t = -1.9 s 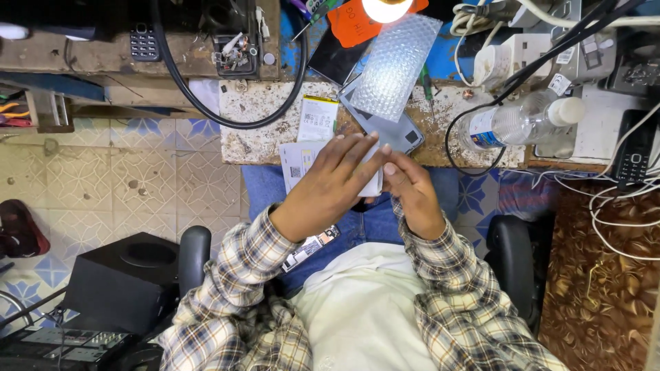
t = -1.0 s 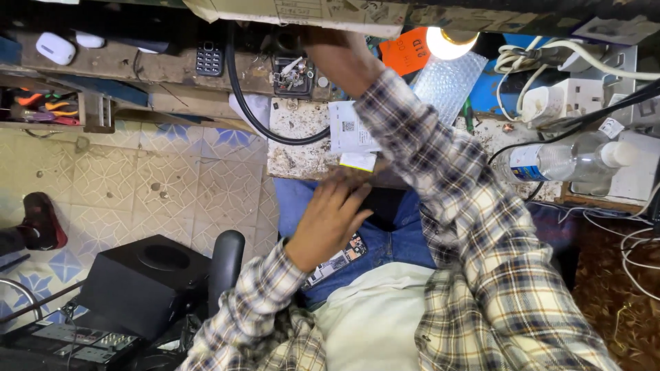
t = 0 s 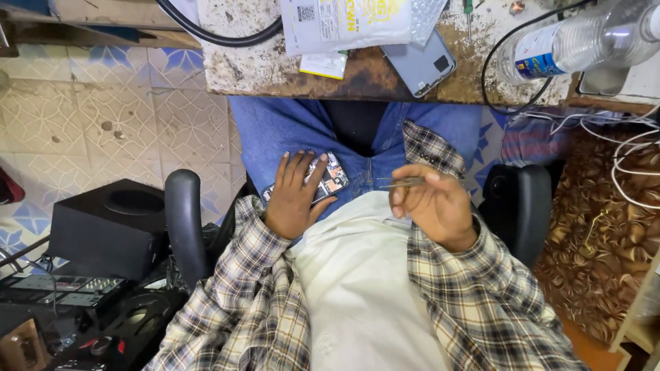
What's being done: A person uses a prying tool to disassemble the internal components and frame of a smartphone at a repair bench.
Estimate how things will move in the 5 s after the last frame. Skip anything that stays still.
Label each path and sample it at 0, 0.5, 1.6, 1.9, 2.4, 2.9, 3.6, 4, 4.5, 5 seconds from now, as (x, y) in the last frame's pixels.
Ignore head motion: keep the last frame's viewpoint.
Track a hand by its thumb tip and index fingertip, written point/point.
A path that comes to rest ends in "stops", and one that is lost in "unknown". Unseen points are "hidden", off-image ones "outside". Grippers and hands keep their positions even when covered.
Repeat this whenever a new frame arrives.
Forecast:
disassembled smartphone frame: (306, 182) (342, 216) (364, 208) (363, 206) (364, 206) (371, 210) (367, 203) (369, 204) (369, 203) (369, 196)
long metal tweezers: (409, 182) (428, 228) (383, 223) (381, 220) (382, 218) (402, 213) (387, 206) (401, 210) (391, 211) (392, 211)
left hand: (338, 198)/(326, 156) (307, 225)/(379, 190) (322, 182)/(383, 143) (318, 180)/(378, 144) (322, 179)/(380, 140) (330, 178)/(385, 179) (329, 171)/(378, 158) (332, 173)/(384, 164) (331, 170)/(379, 157) (330, 162)/(383, 131)
right hand: (435, 176)/(396, 170) (411, 231)/(400, 214) (362, 213)/(361, 203) (360, 205)/(359, 198) (361, 203)/(355, 193) (369, 198)/(365, 191) (358, 184)/(355, 177) (368, 193)/(364, 191) (364, 192)/(357, 183) (366, 190)/(365, 185)

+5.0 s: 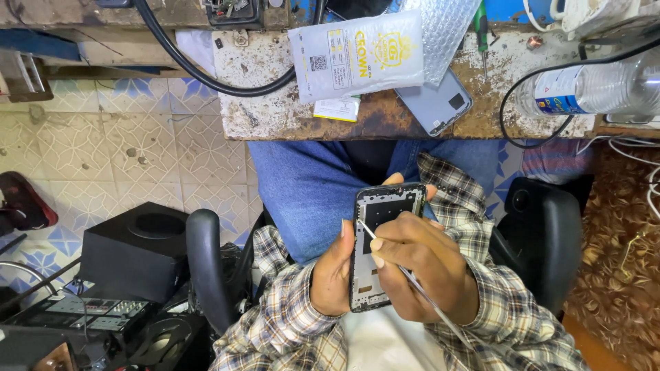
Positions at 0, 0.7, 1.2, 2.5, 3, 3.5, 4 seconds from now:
long metal tweezers: (411, 280) (404, 291) (396, 275) (410, 288) (415, 300) (411, 285) (419, 289)
left hand: (346, 221)/(399, 183) (350, 221)/(401, 210) (340, 218)/(382, 179) (351, 227)/(402, 191) (351, 217)/(403, 183) stops
right hand: (383, 257)/(382, 251) (375, 266)/(382, 267) (366, 268)/(367, 244) (379, 272)/(378, 263) (378, 282)/(388, 281) (387, 259)/(381, 259) (394, 267)/(386, 271)

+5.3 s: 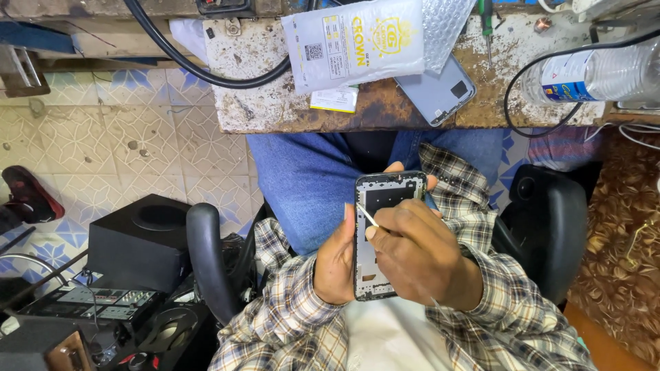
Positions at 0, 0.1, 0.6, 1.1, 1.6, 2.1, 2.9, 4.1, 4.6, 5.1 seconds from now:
disassembled smartphone frame: (388, 236) (389, 236) (392, 235) (390, 235) (392, 236) (392, 235) (391, 236) (379, 222) (371, 217) (360, 220)
long metal tweezers: (403, 262) (403, 262) (410, 249) (408, 246) (409, 252) (403, 262) (409, 256) (403, 280) (392, 290) (387, 312)
left hand: (349, 210)/(399, 197) (350, 210)/(401, 201) (354, 212)/(404, 207) (351, 208)/(394, 178) (350, 215)/(394, 193) (353, 210)/(396, 182) (351, 213)/(391, 187) (336, 197)/(381, 157) (326, 197)/(370, 150) (315, 199)/(357, 149)
right hand: (378, 240)/(374, 234) (379, 240)/(373, 231) (388, 217)/(383, 216) (392, 217)/(388, 218) (390, 219)/(387, 221) (379, 226)/(375, 225) (389, 222)/(385, 223) (374, 250)/(377, 262) (362, 261)/(362, 261) (358, 289)/(356, 292)

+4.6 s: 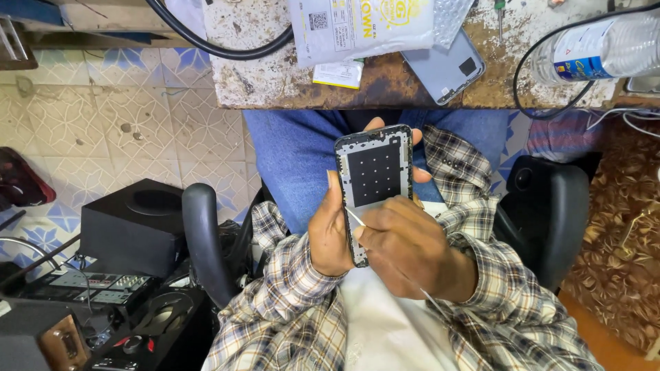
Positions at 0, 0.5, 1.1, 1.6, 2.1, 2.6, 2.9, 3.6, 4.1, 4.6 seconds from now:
disassembled smartphone frame: (376, 195) (365, 198) (375, 207) (369, 207) (363, 201) (368, 203) (361, 200) (351, 204) (319, 209) (318, 212)
long metal tweezers: (397, 268) (391, 291) (398, 275) (397, 319) (390, 306) (381, 296) (383, 299) (404, 333) (394, 344) (387, 321)
left hand: (331, 172)/(377, 125) (319, 173)/(363, 124) (330, 179)/(378, 134) (323, 175)/(375, 136) (315, 173)/(384, 147) (320, 175)/(390, 155) (310, 174)/(382, 156) (295, 178)/(351, 125) (245, 197)/(333, 129) (238, 193)/(329, 134)
right hand: (367, 238)/(366, 238) (362, 267)/(360, 271) (367, 246)/(362, 250) (360, 285)/(357, 294) (348, 272)/(358, 276) (348, 260)/(365, 272) (348, 263)/(361, 274) (365, 313)/(357, 317) (374, 339)/(366, 321) (359, 305)/(358, 296)

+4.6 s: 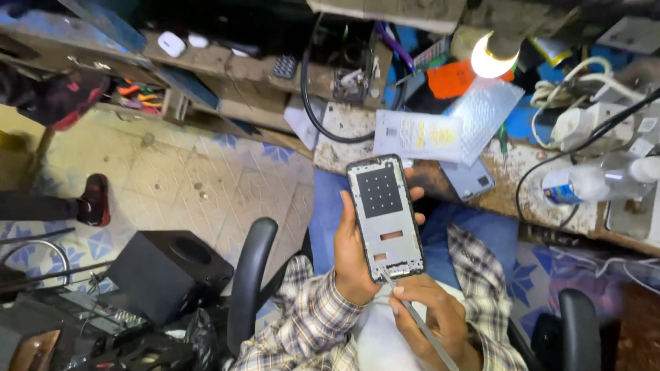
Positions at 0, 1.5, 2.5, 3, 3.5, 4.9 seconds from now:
disassembled smartphone frame: (386, 218) (398, 223) (404, 229) (398, 224) (400, 228) (415, 236)
long metal tweezers: (417, 318) (431, 311) (430, 314) (422, 312) (425, 311) (408, 322)
left hand: (343, 190)/(407, 173) (360, 199)/(421, 182) (365, 208)/(428, 190) (363, 202)/(422, 187) (364, 208)/(423, 192) (383, 209)/(436, 199)
right hand: (395, 303)/(398, 291) (413, 301)/(404, 288) (413, 299)/(400, 291) (405, 299)/(401, 290) (408, 290)/(402, 284) (397, 309)/(386, 306)

